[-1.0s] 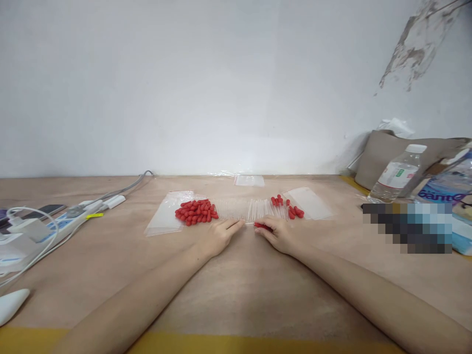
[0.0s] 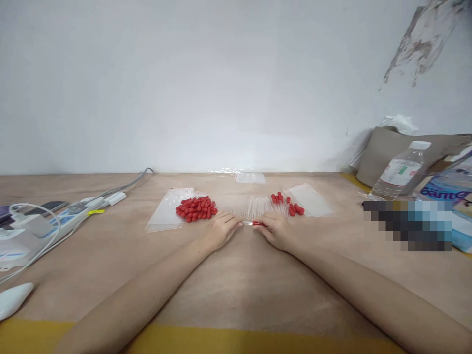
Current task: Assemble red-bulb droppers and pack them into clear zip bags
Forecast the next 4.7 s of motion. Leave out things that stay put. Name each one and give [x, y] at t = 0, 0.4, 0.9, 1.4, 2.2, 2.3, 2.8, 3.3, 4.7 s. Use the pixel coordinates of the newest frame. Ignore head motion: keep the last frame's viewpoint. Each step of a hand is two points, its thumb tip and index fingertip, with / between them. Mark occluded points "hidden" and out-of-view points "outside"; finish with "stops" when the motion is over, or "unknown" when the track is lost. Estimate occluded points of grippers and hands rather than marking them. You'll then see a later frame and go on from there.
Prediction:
red rubber bulb: [257, 223] [255, 225] [256, 224] [270, 200] hidden hidden hidden hidden hidden
clear glass dropper tube: [246, 223] [244, 226] [247, 224] [255, 209] hidden hidden hidden hidden hidden
red rubber bulb: hidden hidden hidden hidden hidden [292, 202] [294, 200] [269, 200] [257, 222]
clear glass dropper tube: hidden hidden hidden hidden hidden hidden [249, 208] [244, 206] [246, 221]
left hand: [241, 225]/[244, 220] [240, 225]/[242, 225] [245, 227]/[248, 225] [240, 221]/[243, 211] [240, 218]/[239, 214] [240, 215]/[237, 211] [253, 203]/[245, 203] [241, 210]/[243, 208] [230, 223]/[246, 219]
right hand: [255, 226]/[253, 226] [252, 227]/[251, 230] [255, 227]/[249, 224] [271, 196]/[270, 193] [289, 201]/[295, 205] [290, 206]/[295, 208] [291, 205]/[294, 208] [265, 202]/[265, 193] [256, 224]/[251, 224]

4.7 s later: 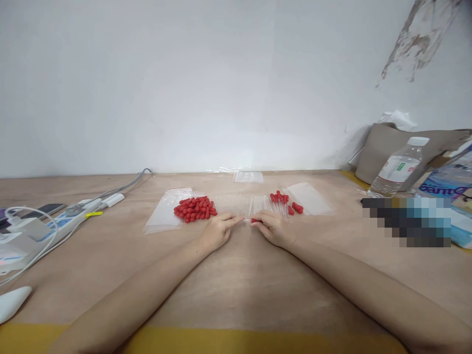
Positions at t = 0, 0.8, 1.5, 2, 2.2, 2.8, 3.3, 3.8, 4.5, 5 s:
red rubber bulb: [256, 221] [256, 222] [260, 209] [286, 193] [282, 198] hidden hidden hidden hidden hidden
clear glass dropper tube: [245, 220] [245, 223] [249, 216] [287, 208] [286, 212] hidden hidden hidden hidden hidden
red rubber bulb: hidden hidden hidden hidden hidden [296, 202] [297, 202] [258, 211] [252, 221] [252, 225]
clear glass dropper tube: hidden hidden hidden hidden hidden [250, 210] [246, 208] [237, 213] [241, 221] [243, 224]
left hand: [229, 223]/[245, 218] [239, 226]/[241, 224] [241, 224]/[244, 214] [239, 219]/[241, 214] [239, 219]/[240, 217] [253, 202]/[248, 204] [248, 199]/[245, 204] [226, 218]/[234, 213] [232, 220]/[240, 220] [232, 225]/[243, 223]
right hand: [254, 223]/[250, 224] [254, 224]/[252, 225] [254, 214]/[251, 207] [284, 189]/[283, 189] [279, 192]/[282, 189] [292, 203]/[298, 210] [295, 204]/[298, 207] [256, 213]/[252, 211] [250, 223]/[246, 222] [251, 227]/[248, 227]

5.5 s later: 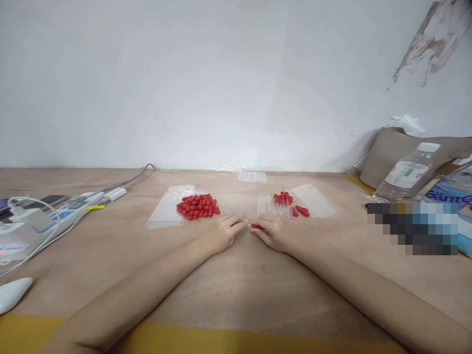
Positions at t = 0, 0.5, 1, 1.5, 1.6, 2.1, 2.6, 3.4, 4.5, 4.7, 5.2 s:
red rubber bulb: [256, 226] [262, 213] [284, 193] hidden hidden hidden hidden hidden hidden hidden hidden
clear glass dropper tube: [246, 225] [250, 219] [284, 207] hidden hidden hidden hidden hidden hidden hidden hidden
red rubber bulb: [295, 211] [295, 211] [295, 211] [295, 211] [295, 211] [297, 211] [262, 213] [257, 221] [259, 228] stops
clear glass dropper tube: hidden hidden hidden hidden hidden hidden [233, 210] [242, 218] [247, 226] stops
left hand: [236, 226]/[249, 224] [243, 226]/[250, 215] [239, 218]/[241, 212] [237, 216]/[235, 216] [234, 216]/[232, 217] [229, 204]/[223, 202] [234, 202]/[227, 201] [235, 221]/[239, 222] [238, 227]/[247, 227] [244, 227]/[248, 225] [245, 227]/[246, 227]
right hand: [253, 229]/[249, 227] [254, 217]/[255, 211] [279, 185]/[284, 188] [293, 203]/[299, 207] [296, 209]/[303, 214] [295, 210]/[302, 216] [265, 215]/[267, 216] [257, 223]/[251, 221] [256, 229]/[252, 229] [255, 228]/[253, 229] [252, 229]/[249, 229]

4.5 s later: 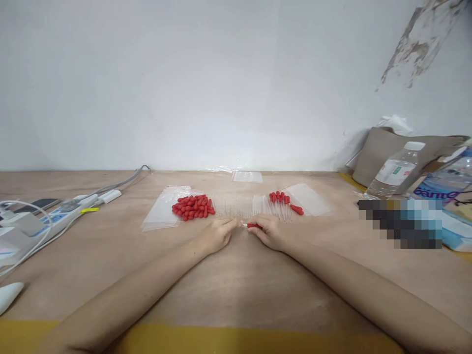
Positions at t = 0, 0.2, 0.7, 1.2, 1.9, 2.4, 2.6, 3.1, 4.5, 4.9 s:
red rubber bulb: [252, 226] [253, 225] [251, 226] [269, 196] hidden hidden hidden hidden hidden hidden
clear glass dropper tube: [242, 225] [242, 225] [240, 226] [254, 207] hidden hidden hidden hidden hidden hidden
red rubber bulb: hidden hidden hidden hidden [295, 207] [294, 205] [297, 199] [254, 215] [253, 223] [253, 224]
clear glass dropper tube: hidden hidden hidden hidden hidden [234, 210] [235, 209] [239, 219] [242, 223] [243, 224]
left hand: [234, 227]/[242, 226] [239, 227]/[243, 224] [240, 227]/[241, 226] [236, 218]/[235, 207] [232, 214]/[228, 211] [237, 203]/[230, 202] [235, 202]/[228, 202] [235, 219]/[235, 219] [235, 224]/[240, 225] [238, 225]/[243, 225]
right hand: [251, 228]/[246, 228] [249, 227]/[248, 229] [247, 228]/[244, 228] [270, 190]/[266, 190] [293, 208]/[299, 206] [298, 211]/[299, 211] [296, 207]/[299, 209] [252, 218]/[249, 217] [250, 226]/[248, 227] [249, 227]/[247, 226]

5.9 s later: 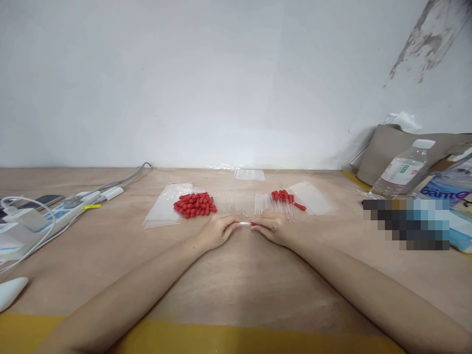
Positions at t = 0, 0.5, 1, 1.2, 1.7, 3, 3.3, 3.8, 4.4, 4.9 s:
red rubber bulb: [254, 224] [255, 223] [254, 221] [254, 221] [252, 224] [253, 224] [255, 221] [255, 221] [262, 205] [290, 194]
clear glass dropper tube: [244, 223] [245, 222] [243, 221] [243, 221] [242, 224] [242, 224] [242, 221] [241, 222] [246, 211] [291, 208]
left hand: [240, 224]/[241, 226] [243, 225]/[243, 225] [242, 224]/[243, 223] [240, 224]/[243, 223] [240, 223]/[239, 230] [240, 226]/[241, 227] [238, 223]/[241, 223] [238, 223]/[238, 230] [238, 219]/[243, 209] [236, 215]/[239, 214]
right hand: [255, 227]/[248, 224] [250, 225]/[248, 227] [250, 226]/[247, 224] [252, 226]/[250, 224] [253, 229]/[247, 223] [253, 226]/[243, 226] [255, 229]/[247, 219] [254, 224]/[249, 221] [265, 200]/[262, 193] [283, 184]/[286, 189]

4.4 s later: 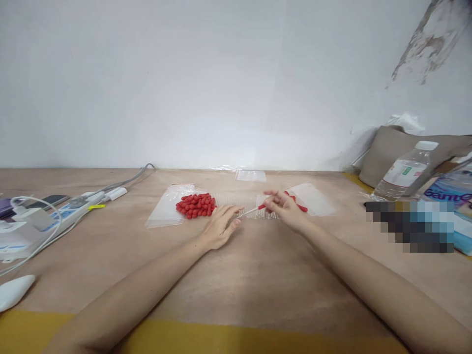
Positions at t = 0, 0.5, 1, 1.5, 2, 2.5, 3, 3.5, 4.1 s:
red rubber bulb: [263, 206] [291, 195] hidden hidden hidden hidden hidden hidden hidden
clear glass dropper tube: [248, 212] [292, 210] hidden hidden hidden hidden hidden hidden hidden
red rubber bulb: [302, 208] [302, 208] [301, 207] [298, 191] [259, 218] [257, 221] [257, 224] [259, 227] [254, 227]
clear glass dropper tube: hidden hidden hidden [239, 207] [239, 216] [245, 221] [246, 225] stops
left hand: [239, 220]/[244, 210] [238, 216]/[241, 215] [237, 204]/[233, 205] [239, 201]/[233, 200] [233, 219]/[237, 215] [239, 223]/[244, 220] [238, 226]/[247, 224] stops
right hand: [266, 201]/[263, 194] [285, 186]/[288, 191] [300, 211]/[304, 210] [291, 195]/[291, 192] [255, 222]/[253, 219] [254, 224]/[249, 222] [254, 228]/[251, 230] [253, 232]/[252, 232] [249, 231]/[246, 230]

